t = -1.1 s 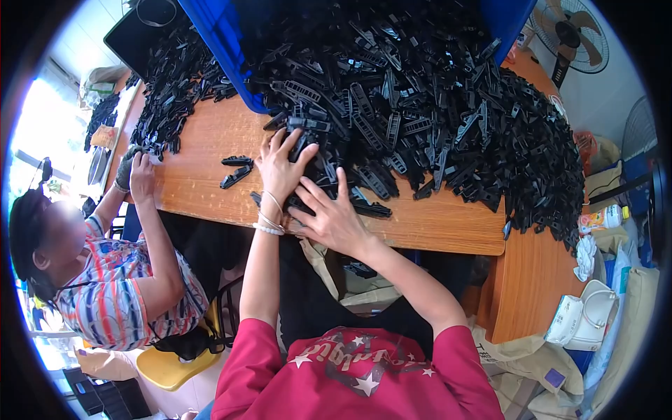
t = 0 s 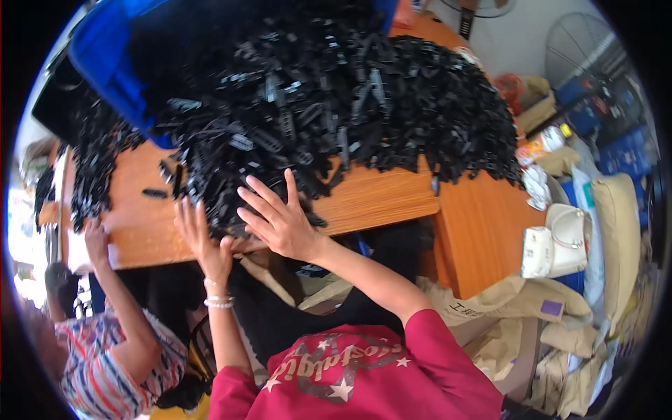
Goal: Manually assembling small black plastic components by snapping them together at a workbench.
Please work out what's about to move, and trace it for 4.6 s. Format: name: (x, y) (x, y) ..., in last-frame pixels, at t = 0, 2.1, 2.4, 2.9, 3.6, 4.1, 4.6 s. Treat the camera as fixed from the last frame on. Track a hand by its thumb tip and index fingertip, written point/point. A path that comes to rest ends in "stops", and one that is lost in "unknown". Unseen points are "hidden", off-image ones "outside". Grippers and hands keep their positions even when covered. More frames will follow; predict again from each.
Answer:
heap of long black plastic parts: (257, 131) (257, 149) stops
heap of small black plastic caps: (457, 110) (459, 122) (446, 112) (438, 113) (443, 118) (435, 122) (435, 122)
small black plastic cap: hidden hidden hidden hidden hidden (422, 200) (351, 215)
left hand: (233, 234)/(199, 200) (473, 221)/(474, 205) (448, 202)/(448, 196) (412, 206)/(410, 195) (419, 201)/(418, 170) (370, 237)/(385, 209) (316, 246)/(313, 236)
right hand: (252, 231)/(249, 213) (501, 148)/(492, 143) (476, 141)/(462, 145) (426, 134)/(427, 123) (452, 166)/(455, 154) (421, 208)/(424, 203) (352, 221)/(353, 207)

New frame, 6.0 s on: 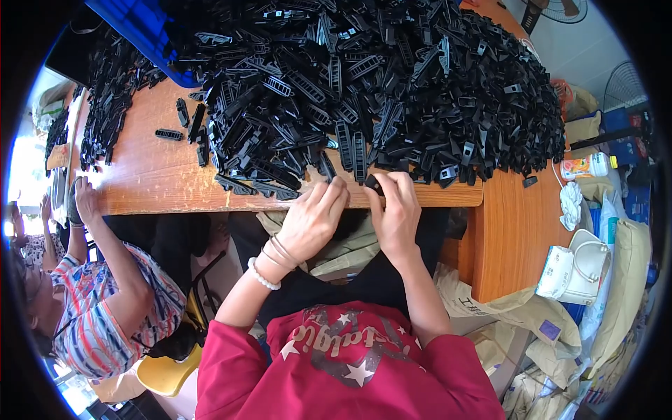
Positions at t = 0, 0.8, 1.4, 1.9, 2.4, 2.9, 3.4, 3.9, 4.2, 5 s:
long black plastic clip: (328, 168) (355, 201) (365, 191) (353, 197) hidden hidden hidden hidden hidden hidden
small black plastic cap: (372, 183) (385, 187) (388, 182) (367, 199) hidden hidden hidden hidden hidden hidden
long black plastic clip: (359, 155) (359, 155) (359, 155) (359, 155) (357, 140) (360, 154) (362, 196) hidden hidden hidden
small black plastic cap: hidden hidden hidden hidden (401, 168) (391, 178) (382, 199) hidden hidden hidden
long black plastic clip: (344, 145) (344, 145) (344, 145) (344, 145) (344, 145) (344, 145) (344, 145) (344, 145) (350, 160) (362, 198)
small black plastic cap: hidden hidden hidden hidden hidden hidden (383, 171) (383, 171) (380, 169) (386, 185)
left hand: (338, 209)/(344, 189) (338, 202)/(340, 196) (354, 183)/(349, 177) (344, 203)/(352, 188) (360, 180)/(376, 159) (355, 189)/(368, 172) (347, 201)/(352, 187) (352, 208)/(356, 192) (342, 173)/(358, 150) (342, 196)/(358, 178)
right hand: (368, 187)/(378, 174) (379, 198)/(387, 181) (382, 194)/(389, 179) (370, 209)/(375, 193) (402, 176)/(408, 170) (406, 186)/(398, 167) (386, 213)/(386, 193) (381, 205)/(380, 193) (382, 177)/(386, 163) (387, 199)/(391, 184)

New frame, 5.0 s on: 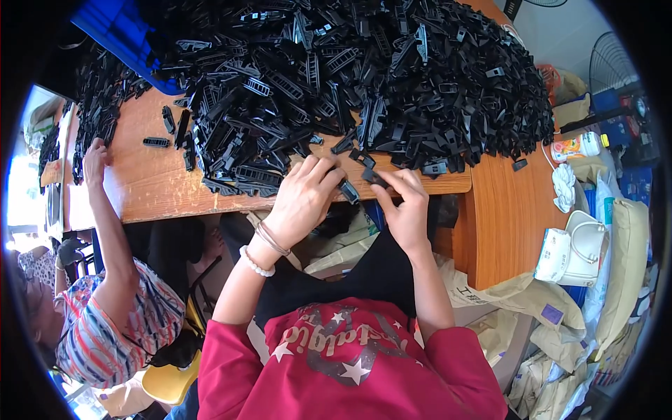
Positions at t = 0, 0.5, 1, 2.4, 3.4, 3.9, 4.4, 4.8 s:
small black plastic cap: (372, 176) (356, 185) hidden hidden hidden hidden hidden hidden
long black plastic clip: hidden hidden hidden (359, 132) (368, 189) (365, 190) hidden hidden
small black plastic cap: hidden hidden hidden hidden (423, 183) (384, 192) hidden hidden
long black plastic clip: (256, 175) (256, 175) (256, 175) (256, 175) (256, 175) (256, 175) (256, 175) (271, 196)
left hand: (328, 190)/(343, 171) (335, 188)/(344, 174) (349, 163)/(350, 147) (367, 153)/(355, 142) (352, 194)/(355, 183) (351, 196)/(360, 183) (348, 219)/(343, 192) (269, 205)/(266, 189)
right hand: (374, 191)/(377, 175) (360, 198)/(362, 181) (365, 167)/(368, 161) (419, 179)/(422, 169) (411, 191)/(424, 179) (384, 203)/(388, 183) (383, 204)/(383, 190) (386, 175)/(395, 170)

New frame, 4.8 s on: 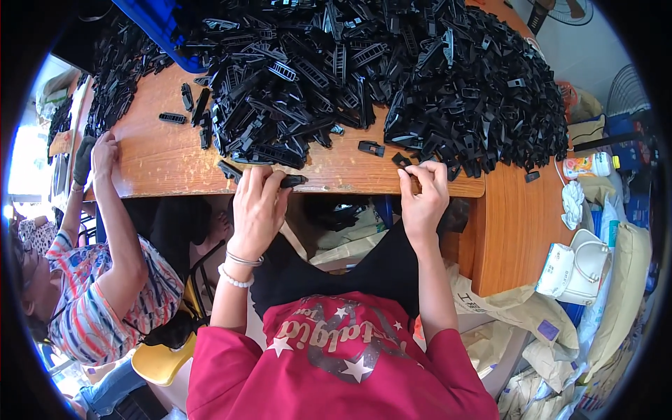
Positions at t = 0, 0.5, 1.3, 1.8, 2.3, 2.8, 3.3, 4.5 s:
long black plastic clip: (286, 182) (346, 184) (352, 187) hidden hidden hidden hidden hidden
small black plastic cap: (402, 162) (402, 173) (366, 188) hidden hidden hidden hidden hidden
long black plastic clip: hidden hidden (277, 162) (290, 168) (357, 171) (350, 172) (351, 177) hidden
small black plastic cap: (371, 148) (371, 148) (371, 148) (369, 150) (383, 172) (376, 171) (376, 171) hidden
left hand: (282, 192)/(281, 174) (340, 194)/(340, 181) (349, 196)/(352, 179) (281, 177)/(288, 155) (350, 187)/(348, 175) (331, 180)/(332, 170) (334, 184)/(335, 171) (347, 192)/(347, 177)
right hand: (401, 172)/(410, 168) (405, 179)/(398, 163) (371, 197)/(370, 180) (368, 159)/(375, 142) (383, 180)/(388, 164) (380, 183)/(379, 165) (382, 180)/(379, 164) (431, 174)/(428, 165)

